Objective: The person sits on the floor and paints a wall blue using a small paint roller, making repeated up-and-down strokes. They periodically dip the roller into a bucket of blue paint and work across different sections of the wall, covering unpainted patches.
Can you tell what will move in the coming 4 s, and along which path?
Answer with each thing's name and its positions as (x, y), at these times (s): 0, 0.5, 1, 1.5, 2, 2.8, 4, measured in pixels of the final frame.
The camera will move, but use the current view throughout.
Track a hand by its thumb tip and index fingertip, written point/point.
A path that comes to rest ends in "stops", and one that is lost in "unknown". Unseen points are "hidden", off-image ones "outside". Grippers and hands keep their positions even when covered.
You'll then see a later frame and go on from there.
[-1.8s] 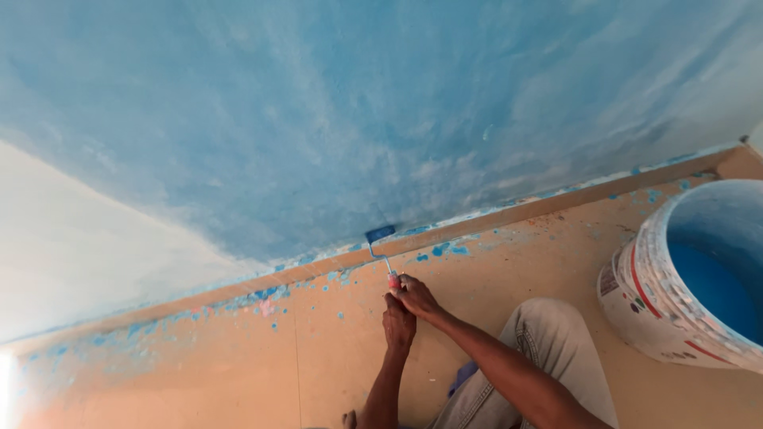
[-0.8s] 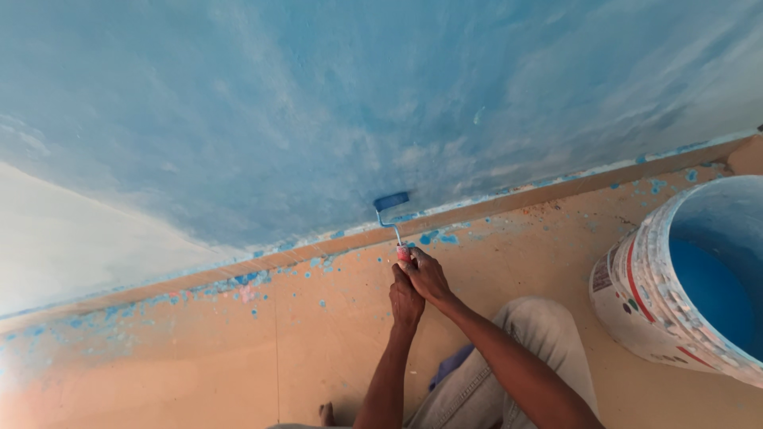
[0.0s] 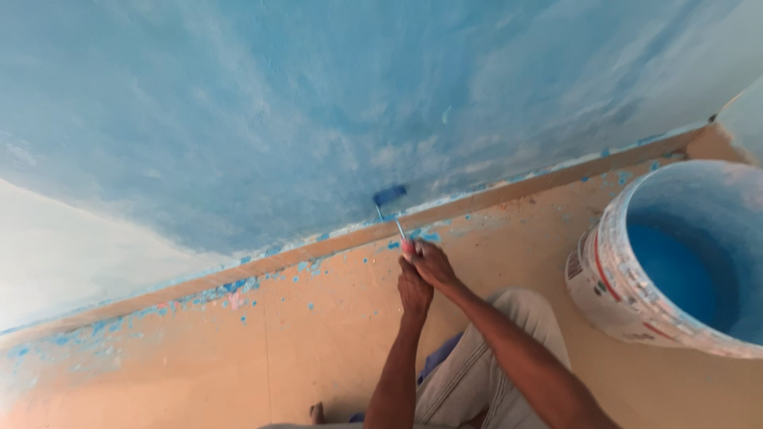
small paint roller with red handle: (397, 222) (409, 228) (404, 216) (387, 190) (383, 195) (384, 189) (365, 206)
left hand: (425, 257)/(408, 251) (432, 255)/(419, 254) (430, 255)/(419, 253) (411, 226)/(401, 228) (406, 220)/(396, 221) (417, 212)/(426, 215) (385, 226)/(375, 225)
right hand: (402, 253)/(406, 249) (409, 254)/(413, 245) (408, 247)/(409, 239) (434, 230)/(434, 222) (440, 229)/(443, 218) (463, 226)/(463, 219) (449, 233)/(450, 224)

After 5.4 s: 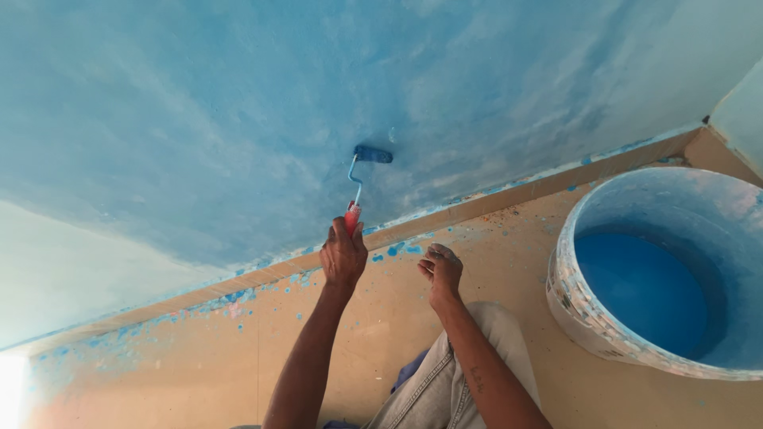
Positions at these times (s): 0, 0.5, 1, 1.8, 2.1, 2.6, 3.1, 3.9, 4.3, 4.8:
small paint roller with red handle: (359, 187) (374, 187) (378, 199) (392, 195) (393, 218) (393, 205) (400, 198) (382, 219) (400, 214) (416, 209)
left hand: (359, 228)/(344, 225) (373, 226)/(358, 223) (380, 236)/(366, 233) (413, 226)/(403, 228) (409, 241)/(395, 239) (395, 235)/(380, 233) (391, 233)/(375, 229) (364, 243)/(353, 242) (379, 240)/(375, 230) (394, 238)/(390, 224)
right hand: (428, 247)/(430, 239) (431, 247)/(433, 238) (432, 248)/(434, 240) (446, 246)/(453, 237) (443, 246)/(449, 237) stops

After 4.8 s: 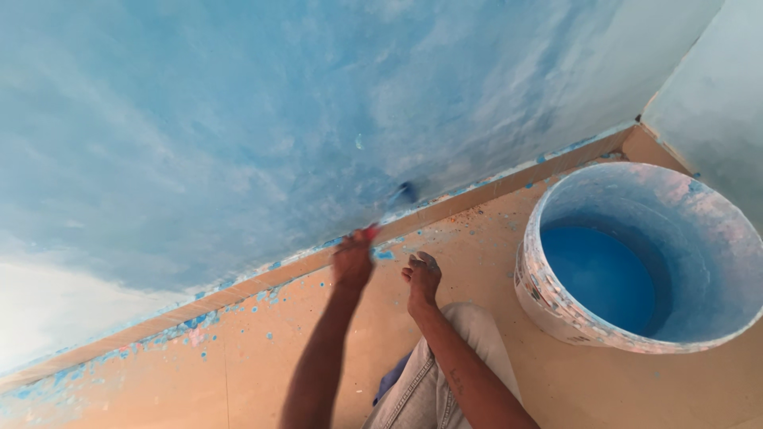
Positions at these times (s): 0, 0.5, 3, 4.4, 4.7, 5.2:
small paint roller with red handle: (383, 214) (413, 201) (670, 248) (532, 159) (321, 168) (95, 120)
left hand: (362, 245)/(358, 231) (388, 229)/(379, 224) (297, 337)/(259, 324) (360, 299)/(347, 271) (351, 243)/(316, 213) (164, 202)/(112, 168)
right hand: (411, 253)/(415, 244) (411, 255)/(414, 246) (711, 278)/(695, 257) (534, 211)/(514, 199) (340, 218)/(336, 218) (128, 188)/(137, 176)

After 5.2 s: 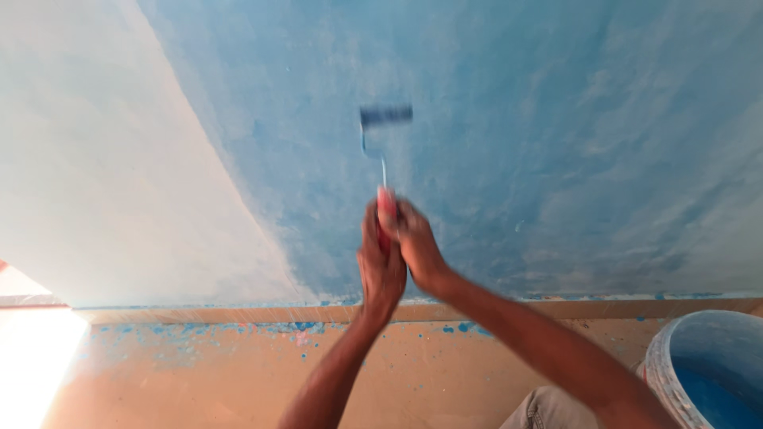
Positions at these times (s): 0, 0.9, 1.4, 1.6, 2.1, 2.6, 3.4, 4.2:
small paint roller with red handle: (384, 167) (401, 220) (391, 187) (341, 92) (400, 189) (403, 212) (380, 187) (378, 106)
left hand: (395, 225)/(374, 196) (410, 261)/(393, 241) (409, 230)/(386, 211) (383, 144)/(357, 124) (423, 234)/(395, 212) (404, 246)/(388, 225) (371, 230)/(363, 206) (384, 163)/(366, 141)
right hand: (385, 210)/(380, 205) (399, 246)/(393, 251) (392, 217)/(390, 218) (355, 130)/(360, 144) (403, 221)/(400, 219) (397, 237)/(390, 232) (370, 218)/(363, 220) (374, 150)/(373, 158)

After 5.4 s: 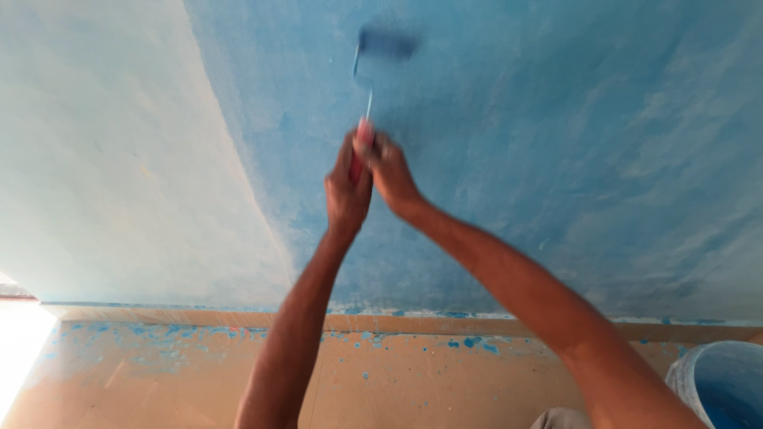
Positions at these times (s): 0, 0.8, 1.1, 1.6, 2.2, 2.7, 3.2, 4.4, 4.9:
small paint roller with red handle: (370, 98) (370, 227) (349, 136) (362, 62) (497, 193) (396, 23) (548, 105) (431, 305) (462, 154)
left hand: (366, 159)/(351, 129) (383, 263)/(361, 244) (378, 187)/(347, 166) (435, 90)/(405, 79) (533, 236)/(504, 213) (475, 65)/(442, 52) (628, 151)/(576, 129) (426, 331)/(418, 309) (477, 208)/(452, 187)
right hand: (356, 142)/(353, 142) (367, 258)/(366, 253) (354, 176)/(359, 177) (400, 94)/(409, 90) (507, 226)/(509, 233) (425, 55)/(442, 75) (574, 144)/(576, 148) (417, 315)/(413, 313) (463, 196)/(462, 195)

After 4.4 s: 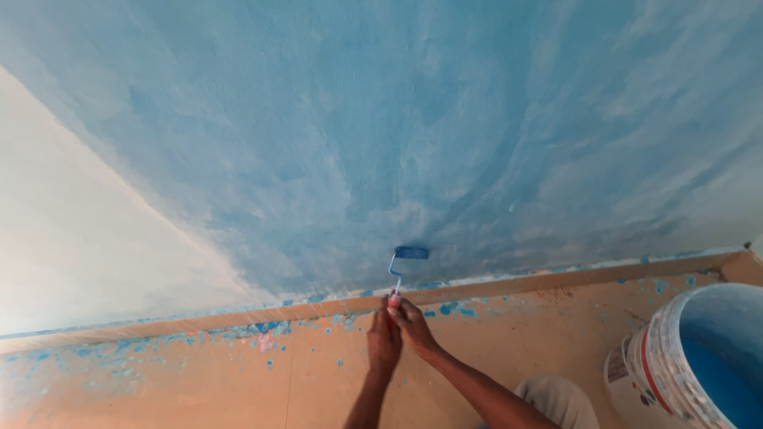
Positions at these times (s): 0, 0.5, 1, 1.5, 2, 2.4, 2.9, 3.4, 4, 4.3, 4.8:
small paint roller with red handle: (398, 279) (405, 103) (386, 120) (340, 267) (412, 180) (452, 23) (360, 191) (361, 189) (416, 118) (405, 221) (403, 184)
left hand: (396, 308)/(384, 284) (432, 170)/(400, 147) (391, 186)/(370, 157) (325, 303)/(319, 278) (410, 226)/(393, 198) (494, 116)/(448, 87) (334, 241)/(328, 207) (361, 237)/(344, 211) (447, 181)/(419, 156) (402, 263)/(389, 238) (430, 222)/(406, 204)
right hand: (383, 295)/(379, 292) (412, 159)/(413, 155) (380, 172)/(379, 169) (322, 289)/(319, 282) (403, 214)/(397, 212) (465, 95)/(470, 104) (335, 222)/(327, 216) (351, 226)/(349, 221) (425, 168)/(429, 170) (393, 251)/(390, 249) (410, 219)/(411, 215)

